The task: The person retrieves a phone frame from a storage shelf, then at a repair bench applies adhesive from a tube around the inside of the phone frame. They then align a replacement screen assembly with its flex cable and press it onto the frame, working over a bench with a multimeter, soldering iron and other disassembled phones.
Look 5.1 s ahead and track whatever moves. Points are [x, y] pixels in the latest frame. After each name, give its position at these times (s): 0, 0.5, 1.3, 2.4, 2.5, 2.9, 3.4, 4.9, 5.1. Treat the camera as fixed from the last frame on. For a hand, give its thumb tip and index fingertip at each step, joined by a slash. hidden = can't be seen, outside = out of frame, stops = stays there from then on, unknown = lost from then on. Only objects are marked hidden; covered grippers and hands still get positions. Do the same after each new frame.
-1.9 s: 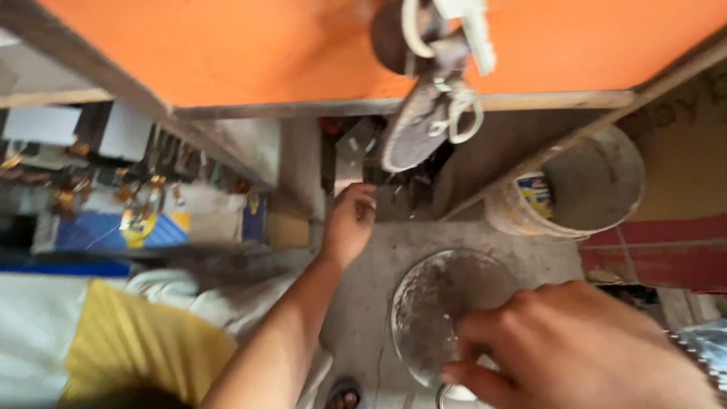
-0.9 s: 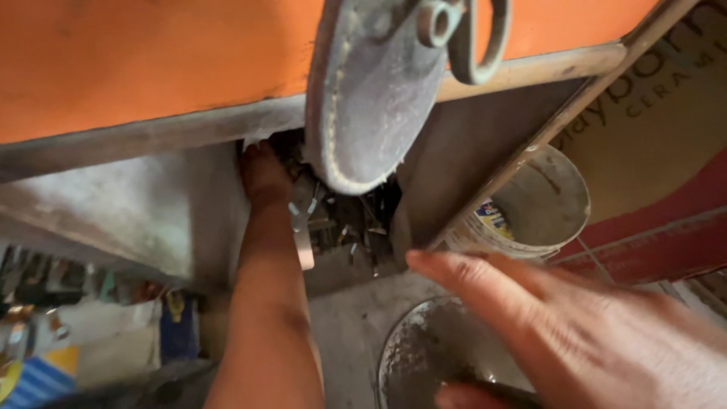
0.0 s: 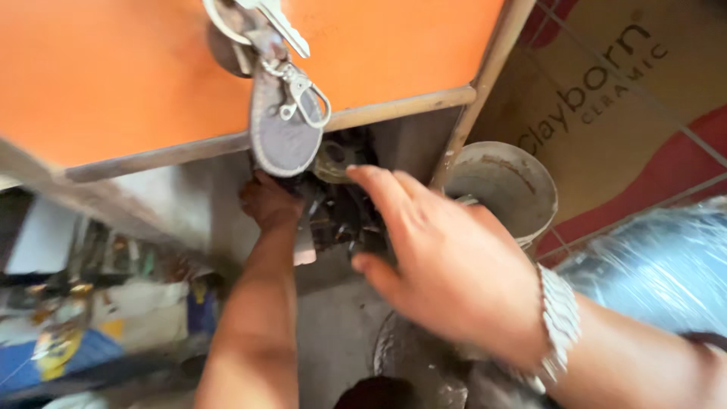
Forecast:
shattered phone screen: hidden [284, 213] [350, 304] [340, 229] [331, 232] [328, 236] [324, 242] hidden hidden
left hand: [304, 189]/[259, 167] [305, 233]/[252, 225] outside/[390, 312] [373, 298]/[305, 269] [354, 285]/[288, 288] [348, 286]/[286, 296] [341, 287]/[276, 293] [286, 226]/[282, 201] [289, 221]/[287, 204]
right hand: [358, 264]/[355, 166] [363, 227]/[364, 134] [414, 150]/[409, 142] [428, 117]/[404, 113] [434, 110]/[412, 111] [427, 121]/[411, 116] [430, 123]/[413, 116] [392, 199]/[378, 181] [393, 219]/[378, 205]

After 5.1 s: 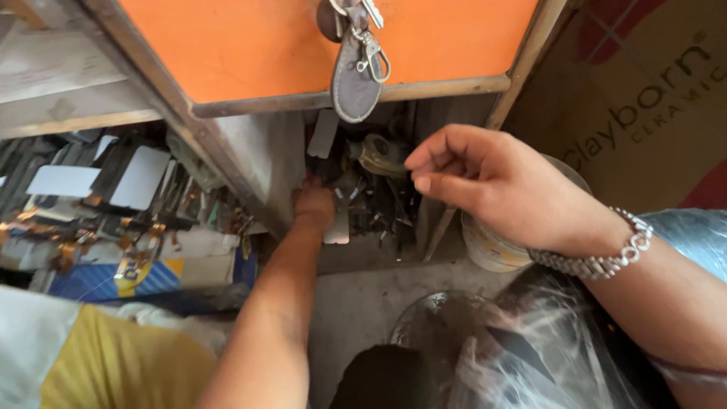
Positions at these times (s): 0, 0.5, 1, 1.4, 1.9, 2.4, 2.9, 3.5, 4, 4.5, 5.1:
flat tan panel with dark patch: [323, 133] [323, 133] [339, 158] [352, 178] [368, 201] [386, 215] [363, 307] hidden hidden hidden hidden
left hand: [332, 200]/[332, 186] [343, 183]/[333, 169] [344, 182]/[334, 140] [335, 138]/[324, 115] [329, 211]/[320, 191] [334, 224]/[329, 211] [354, 266]/[355, 259] [358, 214]/[359, 207] [434, 344]/[429, 339] outside/[372, 397] [421, 212]/[420, 198]
right hand: [425, 185]/[414, 174] [421, 222]/[420, 208] [417, 231]/[415, 211] [413, 214]/[413, 184] [418, 186]/[419, 159] [426, 176]/[425, 152] [424, 171]/[424, 147] [428, 174]/[429, 152] [479, 154]/[467, 166] [593, 104]/[568, 117] [497, 235]/[518, 224]

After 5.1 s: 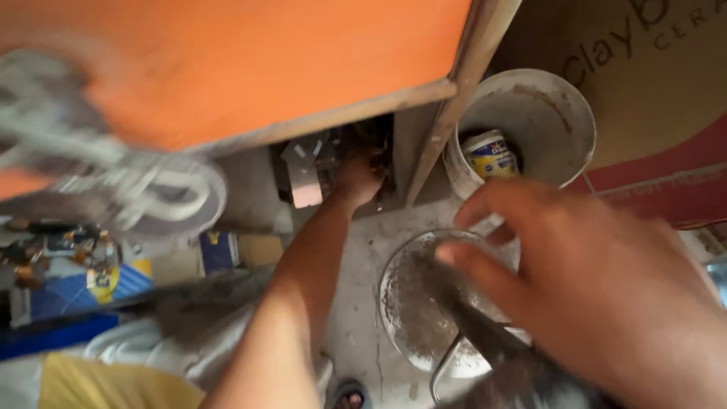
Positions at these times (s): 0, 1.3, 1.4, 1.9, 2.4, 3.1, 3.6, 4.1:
cracked display with orange flex cable: hidden [328, 238] [329, 274] [371, 303] [318, 307] [306, 314] [313, 308] [316, 312]
left hand: [394, 163]/[392, 145] [317, 284]/[307, 262] [316, 326]/[305, 303] [344, 368]/[337, 342] [324, 337]/[326, 302] [321, 331]/[341, 325] [318, 339]/[347, 322] [318, 329]/[343, 318]
right hand: [461, 252]/[490, 222] [435, 246]/[446, 225] [450, 238]/[455, 217] [439, 247]/[426, 229] [430, 267]/[410, 225] [428, 261]/[417, 218] [428, 263]/[418, 216] [429, 269]/[416, 222]

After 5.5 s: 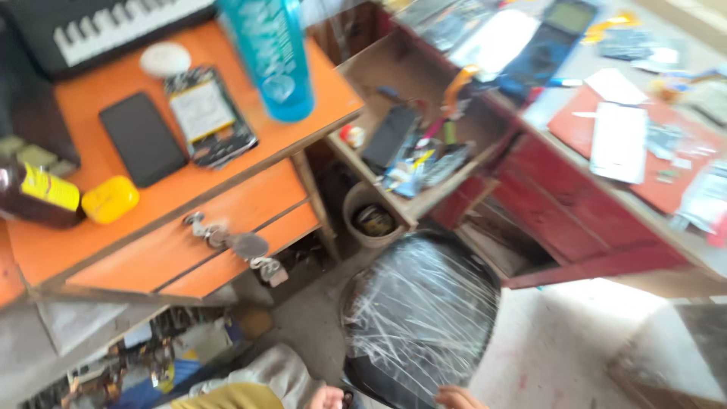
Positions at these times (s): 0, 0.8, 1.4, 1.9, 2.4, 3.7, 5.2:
left hand: [346, 379]/[346, 368] [435, 336]/[418, 307] [485, 298]/[472, 278] [523, 217]/[511, 212] [586, 154]/[580, 150] [592, 143]/[600, 140] [586, 144]/[594, 142]
right hand: [441, 389]/[431, 387] [689, 287]/[682, 263] [701, 253]/[695, 226] [659, 192]/[662, 174] [693, 204]/[713, 194] outside [677, 213]/[725, 209]

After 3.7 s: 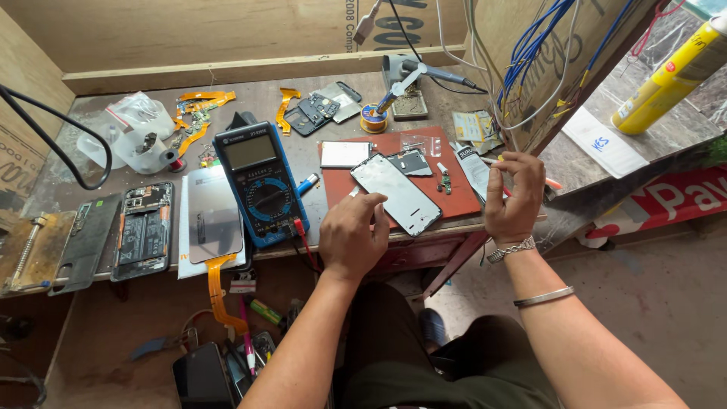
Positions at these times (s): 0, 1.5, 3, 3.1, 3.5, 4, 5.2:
silver phone frame with black rim: [396, 194] [396, 194] [396, 194] [399, 195] [398, 184] [386, 177] [379, 187]
adhesive tube: [474, 173] [478, 172] [457, 245] [456, 244] [455, 239] [443, 223] [410, 179]
left hand: [379, 207]/[381, 200] [376, 212]/[380, 206] [368, 181]/[350, 153] [367, 182]/[351, 154] [358, 162]/[340, 146] [326, 153]/[337, 144] [293, 170]/[343, 146]
right hand: [495, 170]/[499, 167] [467, 188]/[484, 163] [449, 250]/[438, 237] [445, 249]/[435, 236] [447, 241]/[440, 233] [436, 226]/[426, 215] [415, 188]/[419, 178]

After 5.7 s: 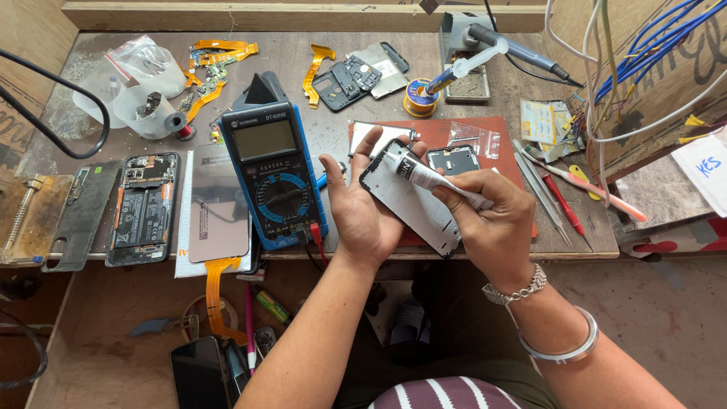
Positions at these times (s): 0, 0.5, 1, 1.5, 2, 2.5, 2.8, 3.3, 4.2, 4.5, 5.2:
adhesive tube: [432, 182] [427, 182] [427, 181] [425, 179] [424, 179] [426, 177] [426, 177] [426, 176] [426, 177] [426, 176] [519, 215]
left hand: [314, 157]/[380, 130] [315, 159]/[379, 130] [315, 158]/[378, 129] [315, 159]/[378, 130] [313, 160]/[378, 131] [314, 158]/[379, 130] [315, 158]/[379, 131] [313, 159]/[377, 130] [314, 159]/[378, 130] [315, 159]/[377, 131] [307, 161]/[365, 130]
right hand: [439, 189]/[448, 183] [437, 194]/[444, 185] [437, 194]/[443, 185] [438, 191]/[445, 184] [438, 191]/[445, 184] [439, 190]/[446, 184] [438, 189]/[446, 184] [438, 188]/[445, 184] [436, 191]/[446, 188] [435, 190]/[445, 188] [543, 223]/[520, 216]

